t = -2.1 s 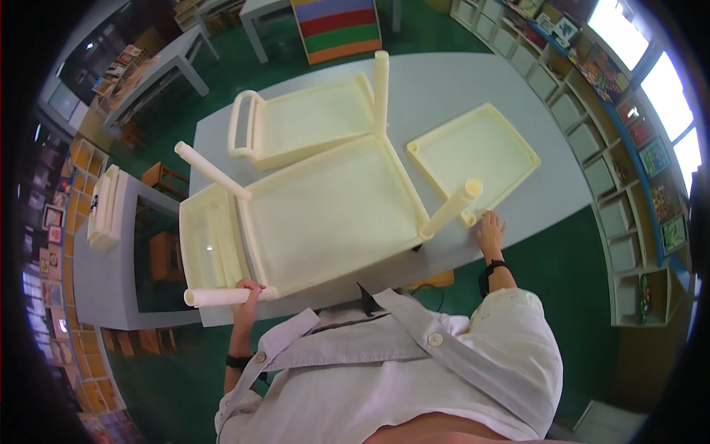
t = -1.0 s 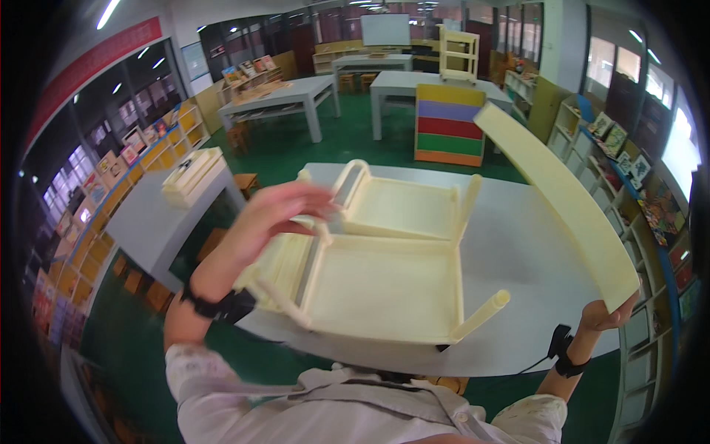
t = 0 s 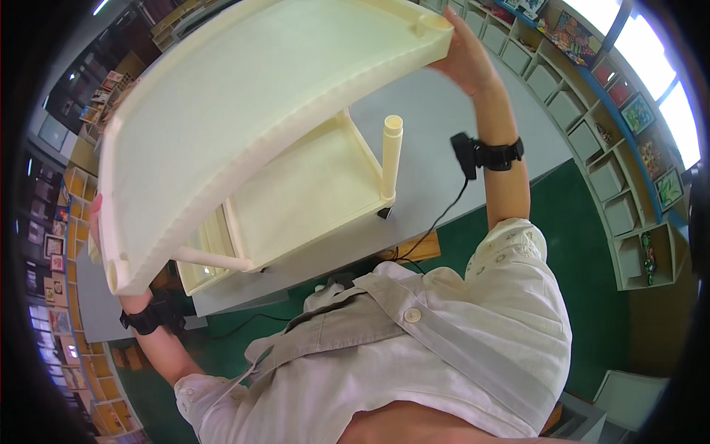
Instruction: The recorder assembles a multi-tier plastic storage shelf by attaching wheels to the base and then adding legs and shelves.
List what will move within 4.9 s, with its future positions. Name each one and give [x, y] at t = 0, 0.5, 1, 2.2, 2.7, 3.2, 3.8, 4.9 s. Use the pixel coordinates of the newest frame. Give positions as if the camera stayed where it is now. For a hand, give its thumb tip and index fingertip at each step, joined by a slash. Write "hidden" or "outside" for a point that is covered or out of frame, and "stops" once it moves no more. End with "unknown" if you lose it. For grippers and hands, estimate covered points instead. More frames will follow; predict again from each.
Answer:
cream plastic shelf tray with corner sockets: [261, 111] [262, 137] [277, 138] [266, 142] [267, 137] [269, 140] [275, 142] [265, 141]
left hand: [123, 227]/[117, 210] [138, 186]/[157, 181] [141, 177]/[156, 175] [157, 238]/[166, 220] [203, 240]/[171, 234] [197, 242]/[161, 239] [199, 237]/[159, 239] [199, 245]/[163, 244]
right hand: [447, 18]/[432, 19] [401, 86]/[381, 75] [421, 92]/[397, 83] [448, 102]/[425, 96] [454, 101]/[429, 95] [455, 103]/[430, 94] [450, 97]/[440, 85] [438, 94]/[436, 77]

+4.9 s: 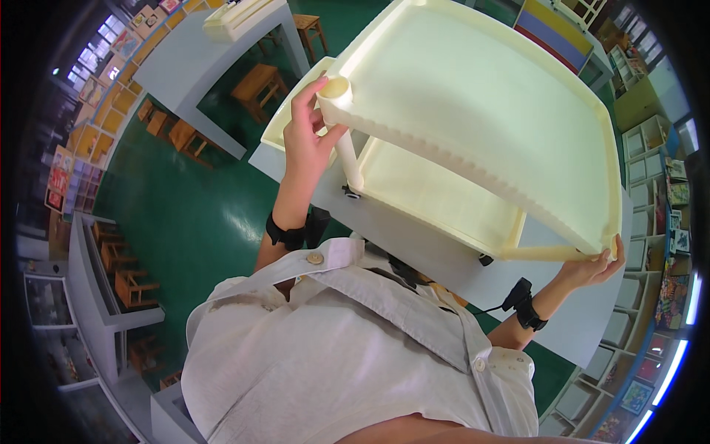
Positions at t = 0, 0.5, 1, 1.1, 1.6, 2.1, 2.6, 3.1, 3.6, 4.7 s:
cream plastic shelf tray with corner sockets: [483, 111] [484, 106] [486, 106] [486, 107] [490, 106] [486, 112] [490, 105] [490, 101] [531, 128] [531, 118]
left hand: [348, 116]/[321, 77] [354, 108]/[322, 67] [358, 111]/[325, 66] [358, 113]/[325, 66] [356, 114]/[327, 63] [354, 112]/[324, 67] [351, 109]/[326, 64] [349, 82]/[353, 87] [327, 59]/[328, 76] [344, 45]/[342, 35]
right hand: [609, 249]/[618, 236] [608, 247]/[617, 235] [611, 245]/[618, 235] [612, 243]/[619, 233] [608, 239]/[616, 231] [612, 250]/[619, 238] [616, 247]/[621, 234] [606, 233]/[603, 215] [606, 248]/[603, 218] [559, 219]/[597, 205]

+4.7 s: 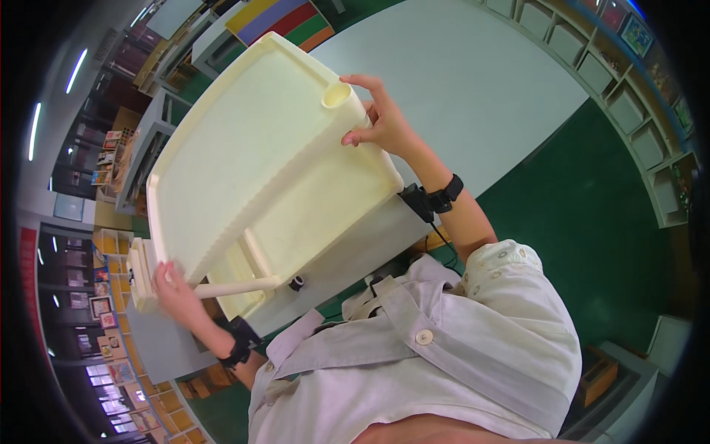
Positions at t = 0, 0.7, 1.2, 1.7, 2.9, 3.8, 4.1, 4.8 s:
cream plastic shelf tray with corner sockets: [238, 150] [238, 161] [225, 180] [230, 168] [226, 159] [369, 48] [355, 38] [384, 27]
cream wheeled cart base with four legs: [316, 211] [316, 211] [299, 231] [327, 202] [337, 187] [407, 151] [406, 138] [394, 113]
left hand: [169, 267]/[164, 263] [324, 140]/[312, 110] [329, 149]/[323, 122] [178, 279]/[173, 265] [227, 224]/[237, 220] [316, 150]/[297, 104] [373, 121]/[360, 79] [458, 92]/[444, 80]
right hand: [340, 137]/[342, 80] [306, 174]/[316, 157] [319, 176]/[324, 157] [377, 157]/[379, 148] [266, 258]/[250, 235] [507, 95]/[505, 102] [457, 120]/[477, 102] [421, 114]/[433, 106]

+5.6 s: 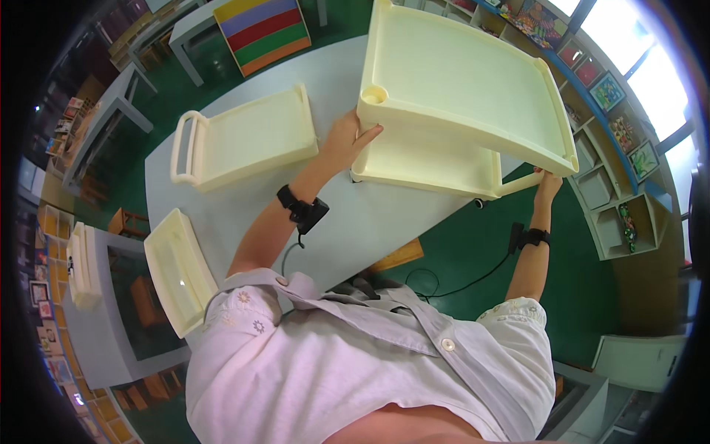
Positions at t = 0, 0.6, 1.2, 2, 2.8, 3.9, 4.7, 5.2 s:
cream plastic shelf tray with corner sockets: [466, 87] [413, 90] [402, 87] [388, 88] [360, 109] [315, 136] stops
cream wheeled cart base with four legs: [427, 153] [403, 176] [369, 180] [334, 194] [302, 208] [331, 227] stops
cream plastic tube leg: hidden hidden hidden [201, 247] [200, 263] [95, 146] [103, 218] [131, 264]
cream plastic tube leg: hidden hidden hidden [208, 240] [206, 246] [76, 173] [506, 45] [519, 52]
left hand: [376, 120]/[371, 108] [388, 194]/[382, 183] [356, 213]/[343, 181] [221, 259]/[191, 254] [211, 262]/[200, 257] [111, 189]/[135, 127] [66, 181]/[76, 185] unknown
right hand: [551, 154]/[544, 159] [550, 117]/[576, 98] [350, 171]/[321, 143] [326, 226]/[324, 196] [252, 250]/[256, 219] [169, 167]/[155, 121] [497, 17]/[497, 18] [509, 31]/[511, 31]

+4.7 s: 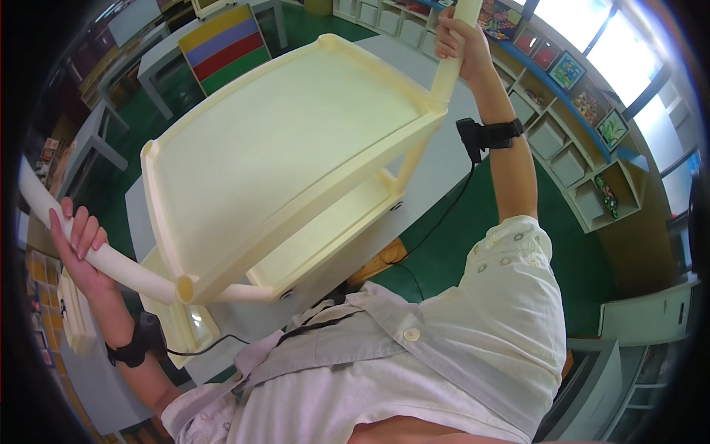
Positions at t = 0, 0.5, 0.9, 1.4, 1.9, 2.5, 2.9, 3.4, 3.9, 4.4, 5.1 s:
cream plastic shelf tray with corner sockets: [291, 158] [291, 158] [291, 158] [287, 181] [324, 129] [404, 97] [431, 94] [429, 138] [391, 166] [284, 147] [345, 111]
cream wheeled cart base with four legs: [316, 235] [316, 235] [316, 235] [322, 247] [339, 221] [367, 188] [399, 188] [373, 191] [359, 234] [333, 224] [304, 213]
cream plastic tube leg: [94, 250] [131, 282] [124, 297] [101, 315] [181, 163] [556, 106] [584, 121] [580, 118] [550, 59] outside outside
cream plastic tube leg: [457, 42] [469, 47] [472, 59] [477, 37] [489, 24] outside outside [386, 4] [298, 31] [149, 117] [200, 64]
cream plastic tube leg: [175, 313] [175, 313] [175, 313] [175, 313] [175, 313] [175, 313] [175, 313] [175, 313] [175, 313] [175, 313] [192, 288]
cream plastic tube leg: [182, 316] [182, 316] [182, 316] [182, 316] [182, 316] [182, 316] [182, 316] [182, 316] [182, 316] [182, 316] [195, 284]
right hand: [445, 18]/[445, 18] [458, 29]/[460, 28] [468, 38]/[473, 36] [444, 47]/[443, 37] [466, 32]/[464, 36] [468, 166]/[500, 153] [539, 161]/[533, 151] [547, 136]/[530, 130] [525, 104]/[506, 106] [428, 87]/[415, 96] [471, 91]/[460, 89]

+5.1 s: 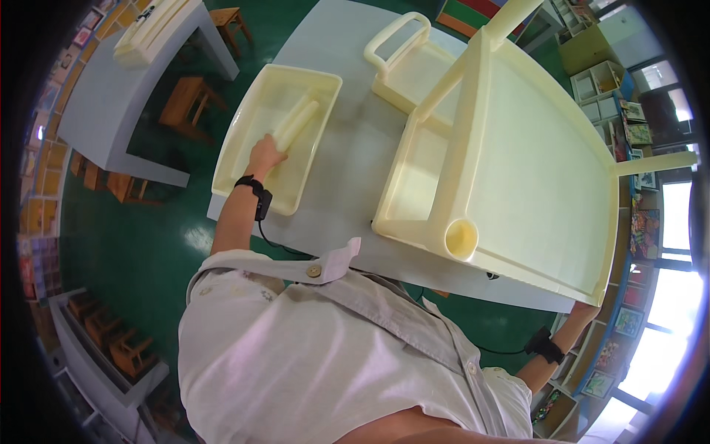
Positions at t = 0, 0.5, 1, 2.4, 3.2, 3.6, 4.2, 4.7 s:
cream plastic shelf tray with corner sockets: [538, 178] [539, 187] [539, 187] [539, 187] [539, 187] [539, 187] [538, 193] [533, 181]
cream wheeled cart base with four legs: [427, 183] [458, 234] [458, 234] [458, 234] [458, 234] [458, 234] [453, 234] [450, 233]
cream plastic tube leg: [657, 163] [652, 202] [652, 202] [652, 202] [652, 202] [652, 202] [645, 210] [654, 189]
cream plastic tube leg: [513, 16] [518, 7] outside outside outside outside outside [538, 16]
cream plastic tube leg: [288, 124] [459, 168] [489, 379] [484, 132] [506, 161] [503, 164] [420, 126] [579, 139]
cream plastic tube leg: [297, 127] [414, 179] [444, 395] [633, 275] [629, 279] [630, 275] [635, 282] [635, 302]
left hand: [283, 154]/[270, 139] [397, 280]/[419, 173] [504, 315]/[462, 118] outside outside outside outside/[318, 19] [530, 172]/[534, 153]
right hand: [600, 284]/[597, 272] [474, 320]/[468, 325] [568, 280]/[595, 294] [652, 286]/[661, 261] [660, 292]/[656, 284] [652, 273]/[654, 269] [645, 272]/[648, 268] [637, 289]/[638, 289]

